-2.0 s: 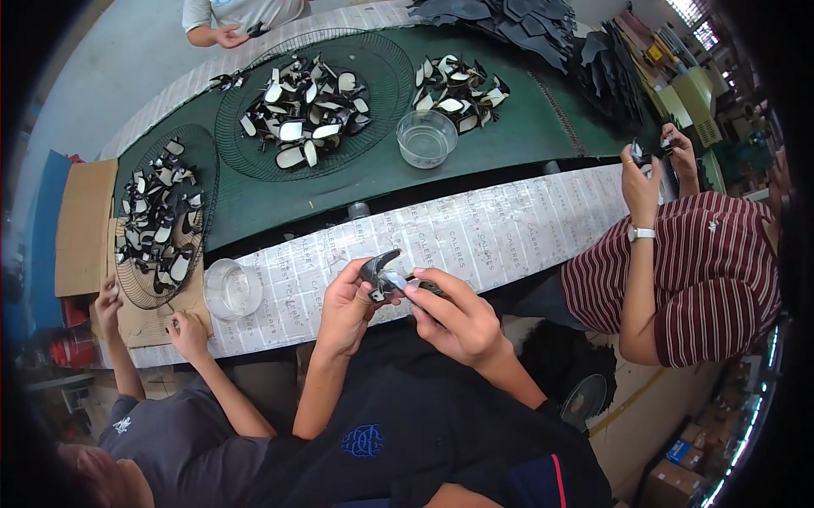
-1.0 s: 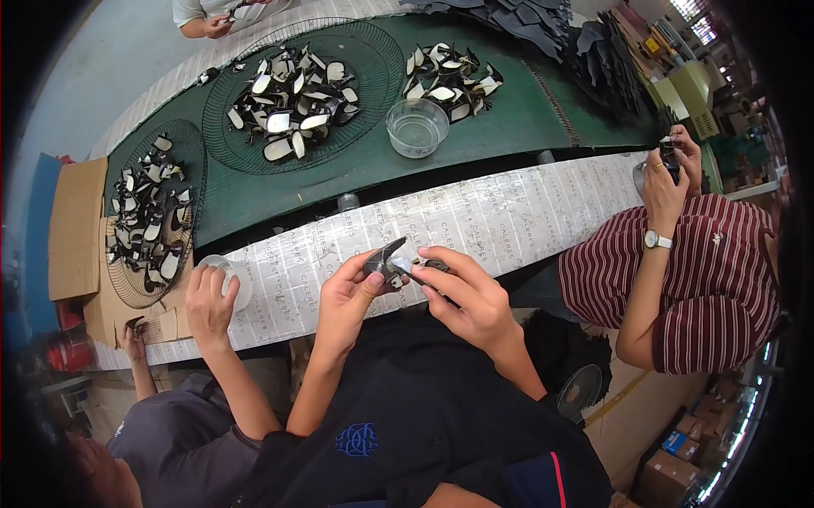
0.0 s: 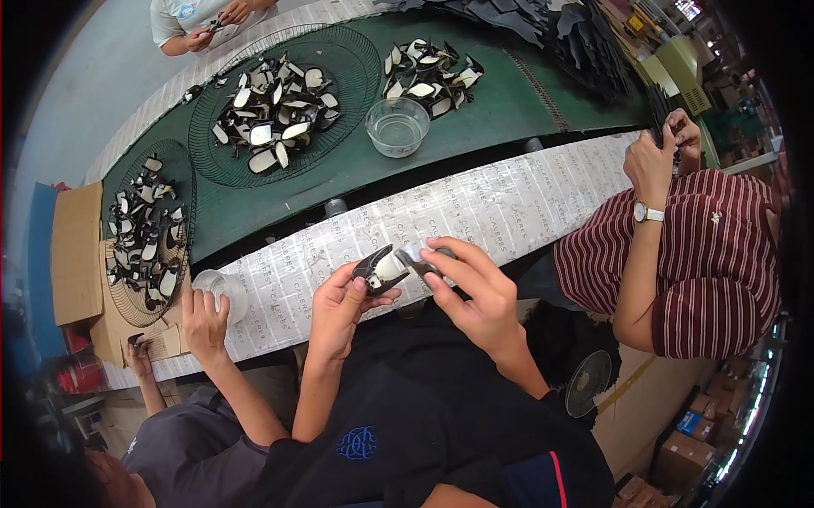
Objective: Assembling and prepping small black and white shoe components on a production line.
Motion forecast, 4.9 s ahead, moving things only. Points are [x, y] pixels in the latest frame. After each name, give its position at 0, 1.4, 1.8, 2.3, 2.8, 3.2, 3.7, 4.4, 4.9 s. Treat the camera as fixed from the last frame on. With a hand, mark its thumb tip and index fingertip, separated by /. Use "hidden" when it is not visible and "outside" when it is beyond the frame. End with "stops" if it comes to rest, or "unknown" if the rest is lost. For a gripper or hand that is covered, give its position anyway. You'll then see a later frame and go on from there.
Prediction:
small dark hand tool with a pale tip: [421, 264] [400, 275] [417, 260] [414, 256] [436, 219] [445, 208] [454, 207] [434, 205] [434, 206]
black and white shoe heel piece: [380, 269] [372, 265] [375, 265] [375, 261] [303, 148] hidden hidden hidden hidden
left hand: [361, 277]/[378, 263] [361, 270]/[372, 268] [358, 270]/[371, 268] [354, 266]/[369, 265] [320, 164]/[311, 147] [406, 243]/[405, 235] [390, 299]/[382, 278] [305, 234]/[300, 215] [355, 297]/[349, 289]
right hand: [435, 276]/[433, 251] [413, 287]/[410, 262] [422, 275]/[422, 252] [419, 277]/[419, 255] [454, 220]/[450, 209] [464, 204]/[456, 196] [468, 203]/[461, 194] [452, 201]/[445, 193] [457, 203]/[447, 194]

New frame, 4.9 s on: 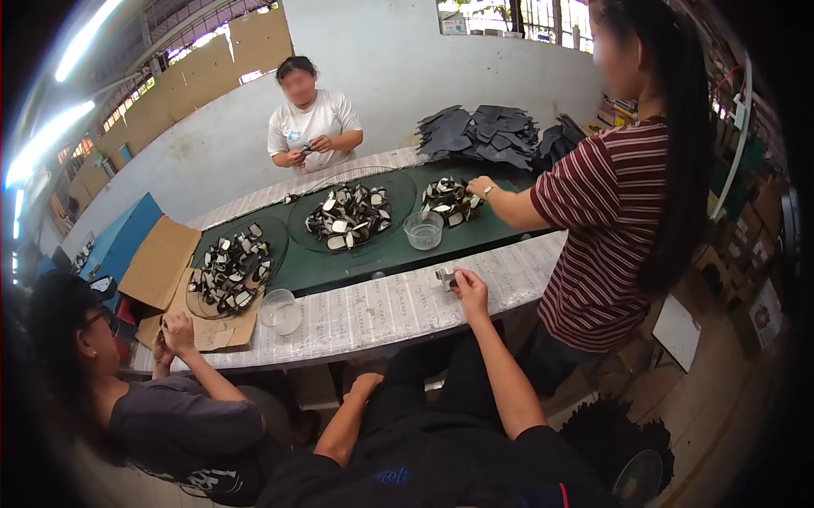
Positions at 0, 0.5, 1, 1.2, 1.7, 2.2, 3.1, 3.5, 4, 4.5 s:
small dark hand tool with a pale tip: [446, 277] [442, 280] [455, 283] [461, 282] [463, 294] [457, 288] [461, 279] [460, 283] [456, 268] [416, 277]
black and white shoe heel piece: hidden hidden hidden hidden hidden hidden [399, 368] [383, 332] [396, 284] [401, 287]
left hand: [387, 369]/[383, 365] [380, 374]/[373, 365] [407, 351]/[407, 366] [426, 244]/[428, 249] [469, 204]/[467, 198] [466, 200]/[467, 201] [385, 359]/[401, 354] [367, 320]/[388, 324] [387, 279]/[398, 280] [392, 285]/[405, 288]
right hand: [461, 273]/[456, 270] [459, 278]/[455, 274] [465, 280]/[461, 277] [473, 280]/[468, 277] [476, 291]/[472, 290] [471, 286]/[466, 283] [474, 275]/[469, 274] [474, 279]/[469, 277] [470, 267]/[466, 259] [420, 291]/[418, 272]

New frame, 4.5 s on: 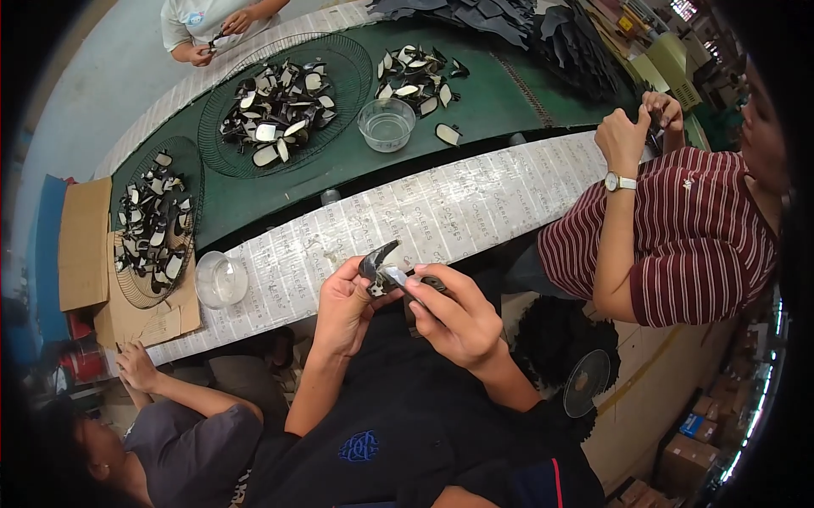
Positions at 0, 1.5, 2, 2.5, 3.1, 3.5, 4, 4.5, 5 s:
small dark hand tool with a pale tip: [411, 281] [445, 249] [441, 266] [439, 266] [469, 244] [435, 202] [426, 201] stops
black and white shoe heel piece: [379, 267] [401, 261] [399, 260] [401, 261] [402, 259] [351, 330] [346, 277] [306, 134] hidden
left hand: [367, 274]/[382, 261] [385, 270]/[395, 256] [379, 264]/[396, 262] [382, 265]/[395, 266] [382, 267]/[400, 255] [330, 315]/[367, 306] [342, 289]/[357, 261] [294, 144]/[304, 141] [407, 88]/[404, 84]
right hand: [418, 300]/[416, 280] [449, 268]/[450, 245] [453, 277]/[456, 255] [446, 281]/[449, 259] [476, 260]/[485, 242] [452, 199]/[445, 190] [443, 200]/[436, 193] stops

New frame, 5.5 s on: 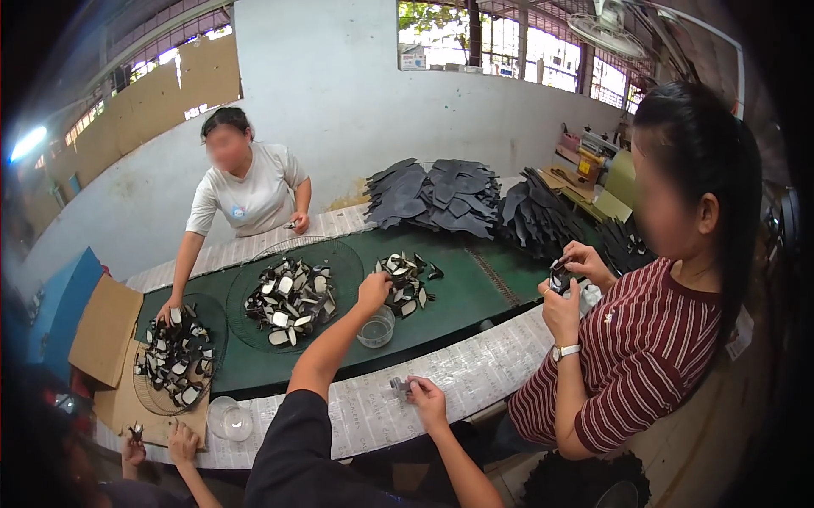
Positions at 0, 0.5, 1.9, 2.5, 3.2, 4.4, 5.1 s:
small dark hand tool with a pale tip: [401, 386] [407, 382] [376, 430] [376, 435] [386, 431] [398, 429] [410, 424]
black and white shoe heel piece: hidden [342, 366] [353, 418] [359, 424] [369, 427] [378, 430] [378, 432]
left hand: [390, 283]/[388, 278] [336, 367]/[337, 360] [343, 423]/[351, 419] [351, 430]/[358, 425] [362, 433]/[365, 425] [366, 435]/[369, 433] [364, 436]/[368, 435]
right hand: [413, 384]/[408, 379] [420, 380]/[416, 376] [384, 442]/[381, 431] [386, 447]/[381, 435] [393, 445]/[387, 430] [405, 438]/[403, 424] [418, 432]/[420, 417]

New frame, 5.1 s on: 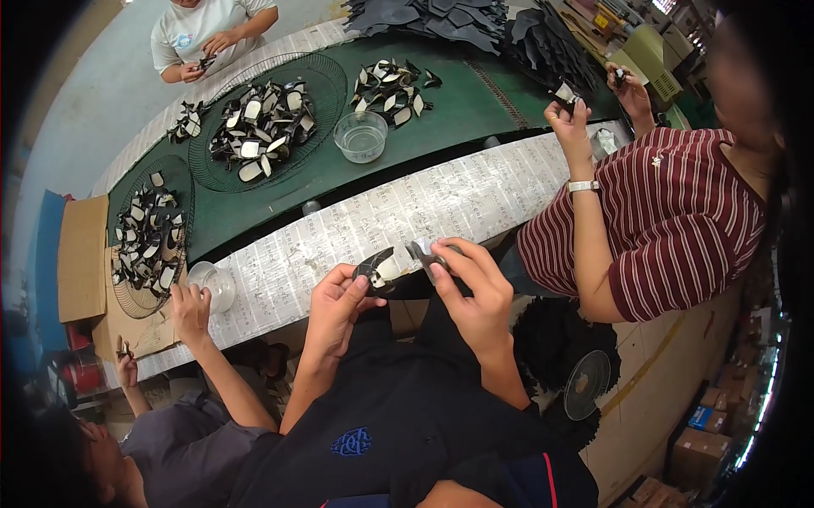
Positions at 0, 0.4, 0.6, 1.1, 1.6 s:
small dark hand tool with a pale tip: [426, 257] [415, 264] [408, 262] [426, 261] [407, 277]
right hand: [436, 269]/[439, 247] [424, 278]/[424, 256] [412, 282]/[410, 260] [433, 275]/[434, 255] [419, 288]/[418, 266]

